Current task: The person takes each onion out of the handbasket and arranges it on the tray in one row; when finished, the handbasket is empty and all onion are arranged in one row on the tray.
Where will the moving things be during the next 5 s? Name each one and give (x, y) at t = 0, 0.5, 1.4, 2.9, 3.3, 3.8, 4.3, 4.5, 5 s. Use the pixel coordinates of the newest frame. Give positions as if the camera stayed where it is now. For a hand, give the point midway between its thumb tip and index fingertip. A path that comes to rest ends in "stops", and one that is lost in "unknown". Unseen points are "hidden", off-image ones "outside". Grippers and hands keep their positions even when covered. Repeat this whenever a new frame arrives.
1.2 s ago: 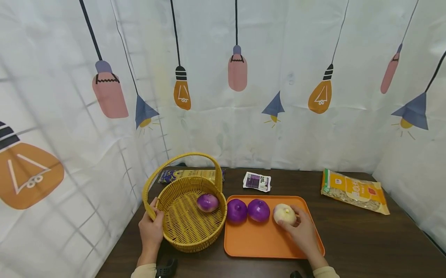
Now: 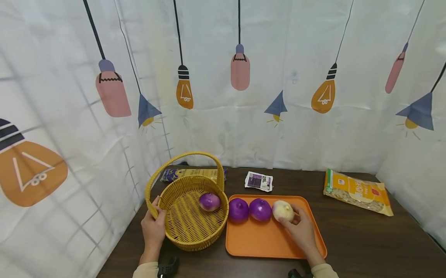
purple and white onion: (210, 202) (210, 202) (210, 202) (209, 201) (207, 201) (206, 200) (204, 203) (202, 203) (200, 206)
right hand: (281, 213) (281, 214) (281, 206) (198, 202) (194, 198) (193, 198) (190, 204) (189, 206) (188, 209)

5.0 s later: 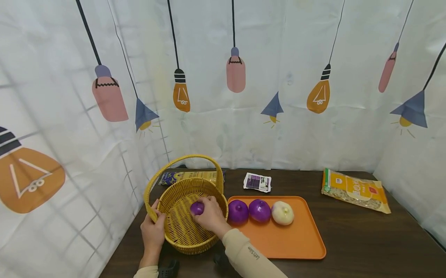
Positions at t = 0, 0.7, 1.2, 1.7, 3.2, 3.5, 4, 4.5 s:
purple and white onion: (199, 208) (194, 213) (193, 213) (196, 206) (242, 209) (255, 206) (279, 206) (302, 207)
right hand: (187, 211) (184, 217) (183, 216) (185, 205) (235, 210) (247, 208) (272, 207) (298, 207)

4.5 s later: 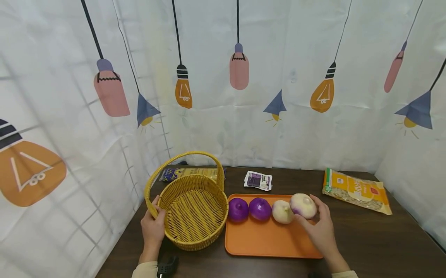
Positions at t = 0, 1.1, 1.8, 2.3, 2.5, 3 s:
purple and white onion: (303, 206) (310, 213) (307, 213) stops
right hand: (299, 207) (307, 216) stops

